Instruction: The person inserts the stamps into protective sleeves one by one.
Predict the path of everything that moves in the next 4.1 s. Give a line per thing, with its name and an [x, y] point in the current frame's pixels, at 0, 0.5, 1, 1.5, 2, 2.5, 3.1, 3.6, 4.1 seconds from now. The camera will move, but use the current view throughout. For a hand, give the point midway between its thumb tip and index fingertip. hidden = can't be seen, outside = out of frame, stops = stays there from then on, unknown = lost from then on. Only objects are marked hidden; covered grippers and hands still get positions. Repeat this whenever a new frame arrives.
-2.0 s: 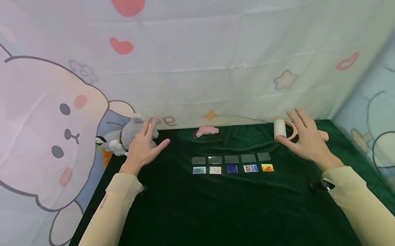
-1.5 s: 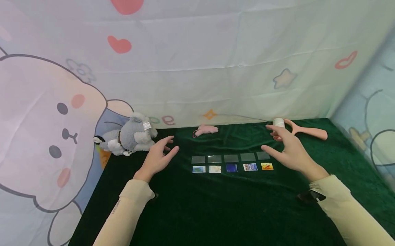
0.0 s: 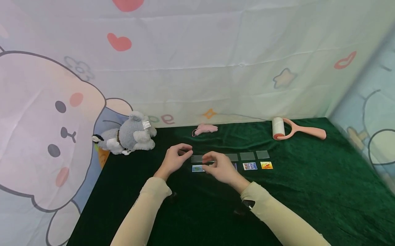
light blue landscape stamp: [198, 168] [198, 168] [198, 168] [199, 167] [200, 167] [205, 165] [213, 163] [217, 161] [218, 158]
left hand: [191, 147] [191, 149] [193, 152] [193, 153] [193, 154] [194, 154] [193, 154] [194, 152] [198, 152]
right hand: [201, 160] [198, 162] [198, 163] [199, 164] [199, 163] [204, 162] [214, 160] [218, 158] [219, 156]

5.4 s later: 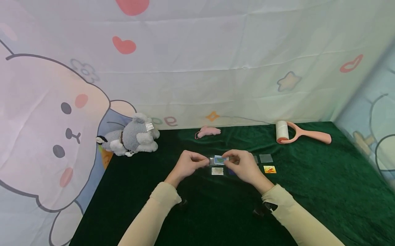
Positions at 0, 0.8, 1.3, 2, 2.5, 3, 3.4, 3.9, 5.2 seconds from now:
light blue landscape stamp: [220, 160] [218, 162] [218, 163] [217, 163] [217, 163] [215, 164] [215, 165] [216, 167] [204, 162]
left hand: [207, 159] [209, 159] [212, 158] [214, 162] [213, 162] [214, 163] [216, 163] [215, 161] [201, 158]

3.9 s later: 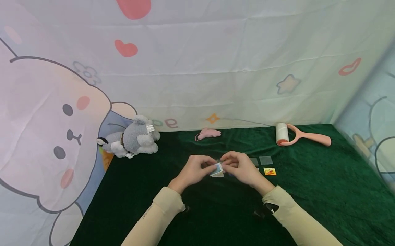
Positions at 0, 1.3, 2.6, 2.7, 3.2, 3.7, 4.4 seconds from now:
light blue landscape stamp: [217, 168] [205, 164] [202, 167] stops
clear plastic sleeve: [217, 168] [205, 164] [202, 167] stops
left hand: [215, 163] [202, 159] [199, 162] [199, 162] [199, 162] [199, 160] [205, 156]

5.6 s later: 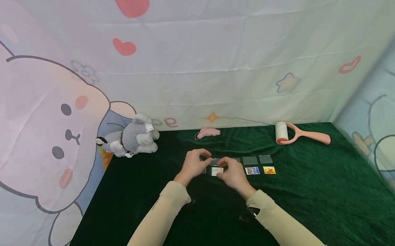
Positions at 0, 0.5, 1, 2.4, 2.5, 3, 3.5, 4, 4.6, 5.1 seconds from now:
cream white stamp: [217, 172] [218, 172] [219, 169] [229, 159] [229, 159] [231, 158] [231, 155] stops
right hand: [215, 166] [216, 165] [218, 163] [228, 153] stops

